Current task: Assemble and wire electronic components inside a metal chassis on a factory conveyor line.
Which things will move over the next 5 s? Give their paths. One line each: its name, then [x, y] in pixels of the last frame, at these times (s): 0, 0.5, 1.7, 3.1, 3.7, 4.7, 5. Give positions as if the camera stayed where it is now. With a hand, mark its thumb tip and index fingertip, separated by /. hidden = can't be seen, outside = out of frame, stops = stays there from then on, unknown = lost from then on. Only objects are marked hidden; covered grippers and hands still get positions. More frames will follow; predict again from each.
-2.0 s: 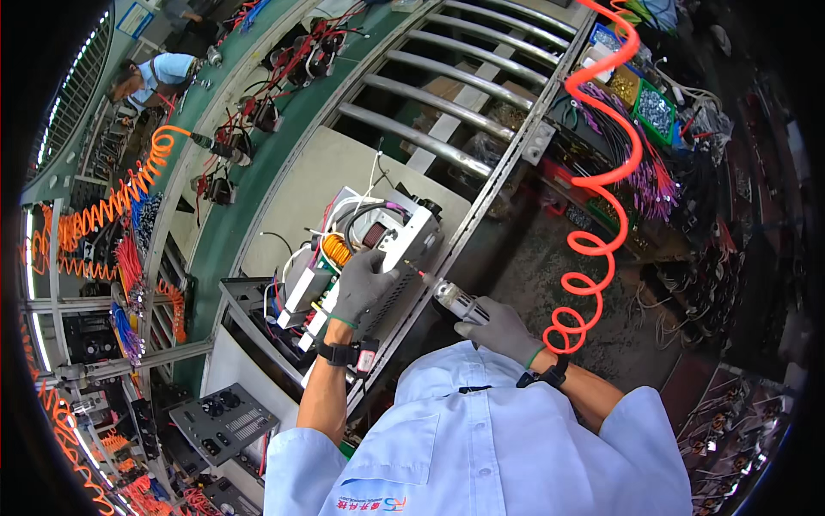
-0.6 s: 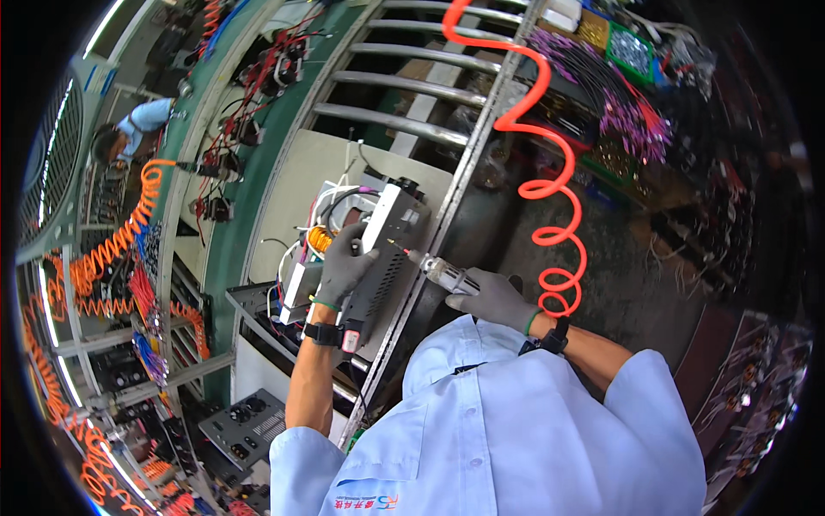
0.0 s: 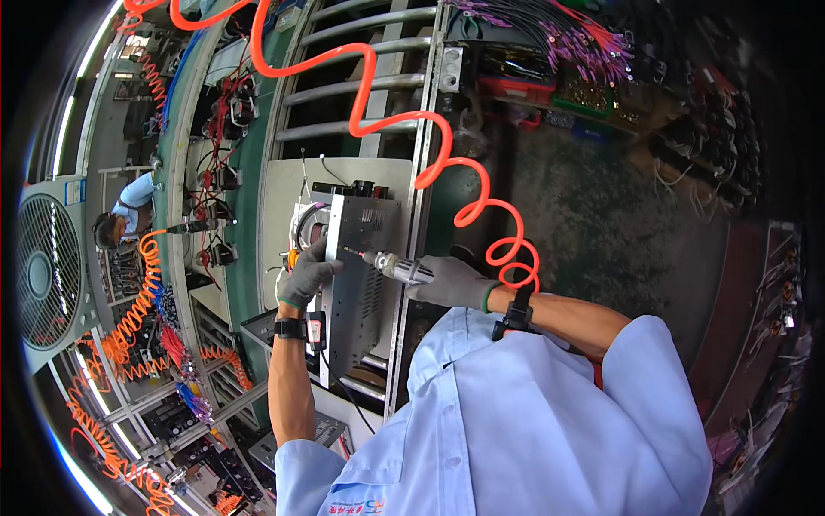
metal chassis with circuit board and copper coil: [335, 271] [334, 274] [331, 277] [317, 295] [295, 305] [304, 284] [304, 284]
pneumatic screwdriver: [404, 270] [406, 269] [407, 266] [443, 266] [401, 257] [351, 221] [362, 222]
left hand: [340, 264]/[342, 241] [344, 265]/[348, 239] [352, 262]/[343, 231] [346, 256]/[366, 250] [312, 244]/[335, 240] [293, 239]/[310, 256] [291, 207]/[298, 207]
right hand: [414, 294]/[425, 280] [416, 295]/[426, 277] [415, 289]/[426, 276] [466, 299]/[470, 270] [424, 289]/[436, 272] [358, 254]/[372, 248] [365, 259]/[379, 251]

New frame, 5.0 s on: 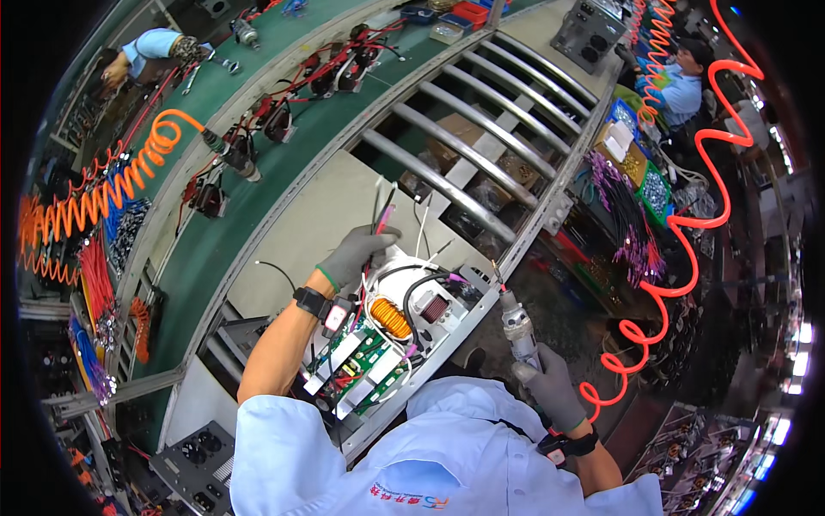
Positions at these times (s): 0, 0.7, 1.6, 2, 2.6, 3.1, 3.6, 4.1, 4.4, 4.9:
pneumatic screwdriver: [520, 333] [521, 336] [484, 338] [453, 319] [456, 302] [462, 290] [450, 300] [383, 298] [378, 290] [361, 294]
left hand: [392, 242]/[394, 244] [403, 284]/[403, 261] [326, 306]/[325, 310] [333, 324]/[332, 332] [341, 317]/[340, 322] [365, 283]/[359, 286] [374, 273]/[372, 280] [377, 290]/[374, 290] stops
right hand: [516, 368]/[519, 363] [517, 374]/[520, 372] [484, 369]/[489, 365] [457, 354]/[462, 344] [458, 341]/[466, 318] [464, 325]/[473, 304] [452, 334]/[464, 305] [420, 316]/[405, 284] [407, 298]/[395, 275] [384, 285]/[384, 278]

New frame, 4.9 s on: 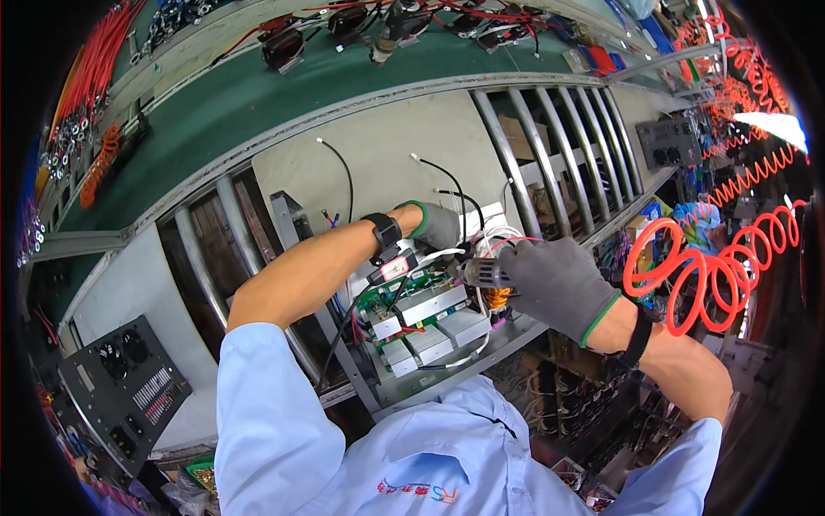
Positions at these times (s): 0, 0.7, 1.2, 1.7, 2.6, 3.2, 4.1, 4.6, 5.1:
metal chassis with circuit board and copper coil: [423, 303] [423, 303] [423, 303] [423, 303] [413, 299] [449, 358] [519, 330] [473, 335] [523, 359]
pneumatic screwdriver: [486, 272] [455, 268] [439, 272] [443, 282] hidden hidden hidden hidden hidden
beige pallet board: [393, 206] [393, 206] [393, 206] [393, 206] [393, 206] [393, 206] [393, 206] [393, 206] [413, 243]
left hand: [445, 261]/[439, 253] [452, 256]/[444, 248] [450, 258]/[442, 248] [448, 252]/[441, 246] [255, 205]/[257, 191] [274, 386]/[254, 363] [302, 428]/[252, 405] [276, 418]/[249, 401] [272, 409]/[242, 391]
right hand: [526, 280]/[524, 272] [504, 278]/[500, 265] [489, 278]/[486, 264] [504, 286]/[499, 270] [599, 314]/[602, 309] [563, 269]/[562, 261] [500, 250]/[499, 253] [452, 166]/[453, 154] [441, 200]/[428, 198]

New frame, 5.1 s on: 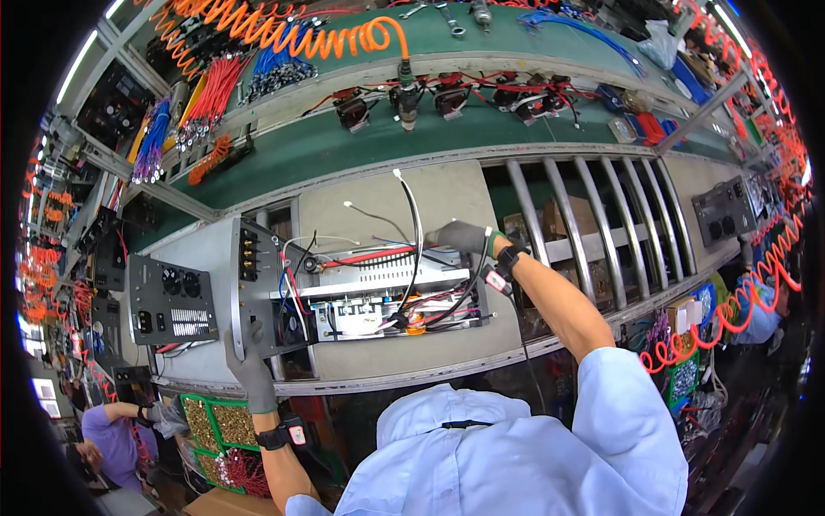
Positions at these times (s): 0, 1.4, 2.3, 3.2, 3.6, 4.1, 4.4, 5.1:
metal chassis with circuit board and copper coil: [361, 294] [671, 225] stops
empty metal chassis with fans and red cable: [171, 303] [171, 303] [171, 303] [166, 317] [199, 328] [306, 320] [399, 309] [462, 302]
beige pallet board: [406, 271] [643, 229] stops
light gray pallet board: [204, 297] [204, 297] [204, 297] [194, 321] [225, 318] [312, 300] [379, 288] [425, 276]
left hand: [251, 338]/[239, 315] [613, 350]/[620, 310] [295, 362]/[291, 362] [192, 338]/[189, 331] [259, 354]/[257, 351] [368, 353]/[363, 343] [434, 342]/[432, 333] [511, 330]/[502, 312]
right hand: [434, 240]/[432, 241] [543, 392]/[540, 391] [530, 387]/[530, 389] [506, 393]/[508, 392] [476, 373]/[479, 370] [503, 381]/[502, 378] [519, 398]/[518, 398] [533, 399]/[531, 398]

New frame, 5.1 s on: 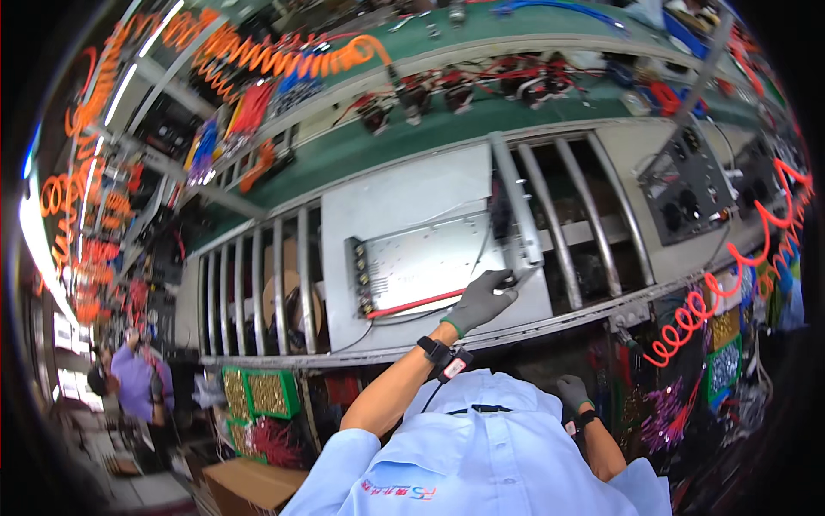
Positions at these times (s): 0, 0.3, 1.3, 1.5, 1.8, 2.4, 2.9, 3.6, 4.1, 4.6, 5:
left hand: [510, 290]/[505, 275] [386, 326]/[377, 321] [477, 284]/[474, 276] [485, 264]/[481, 250] [471, 228]/[471, 234] [443, 223]/[444, 233] [404, 232]/[405, 214] [440, 337]/[441, 332] [431, 352]/[416, 351] [420, 356]/[409, 345] [391, 400]/[382, 402]
right hand: [558, 382]/[557, 382] [560, 386]/[559, 389] [525, 418]/[528, 420] [523, 438]/[525, 440] [511, 459]/[513, 460] [510, 443]/[513, 443] [508, 445]/[512, 443] [582, 414]/[580, 413] [705, 337]/[703, 333] [709, 294]/[707, 293] [681, 224]/[679, 221]

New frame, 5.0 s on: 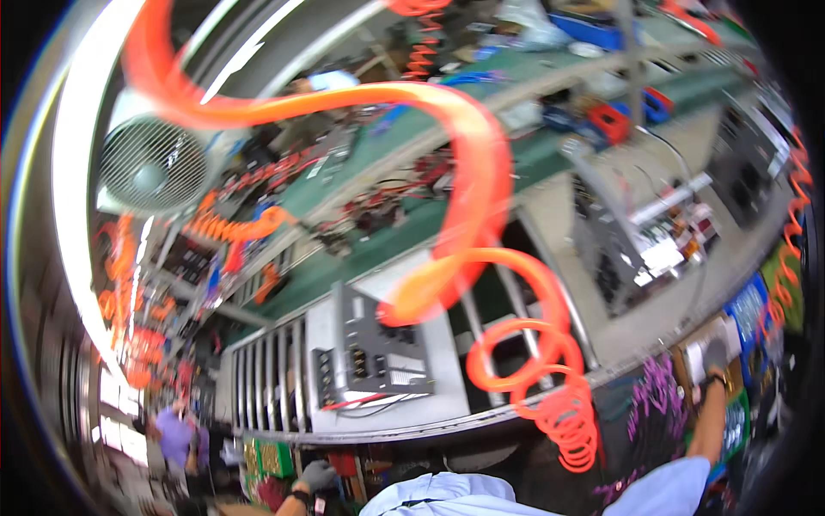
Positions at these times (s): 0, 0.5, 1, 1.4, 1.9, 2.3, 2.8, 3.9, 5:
single blue wire: hidden hidden hidden hidden hidden hidden hidden [309, 374] [351, 408]
left hand: [334, 472]/[332, 473] [336, 477]/[333, 475] [329, 471]/[328, 469] [290, 426]/[290, 425] [217, 310]/[214, 308] [211, 292]/[211, 292] [221, 308]/[223, 309] [321, 397]/[325, 397] [325, 403]/[328, 397]
right hand: [648, 273]/[648, 269] [632, 236]/[633, 232] [707, 305]/[709, 302] [721, 379]/[728, 373] [554, 476]/[565, 472] [421, 493]/[430, 491] [394, 409]/[397, 406] [342, 403]/[345, 402] [337, 400]/[341, 398]

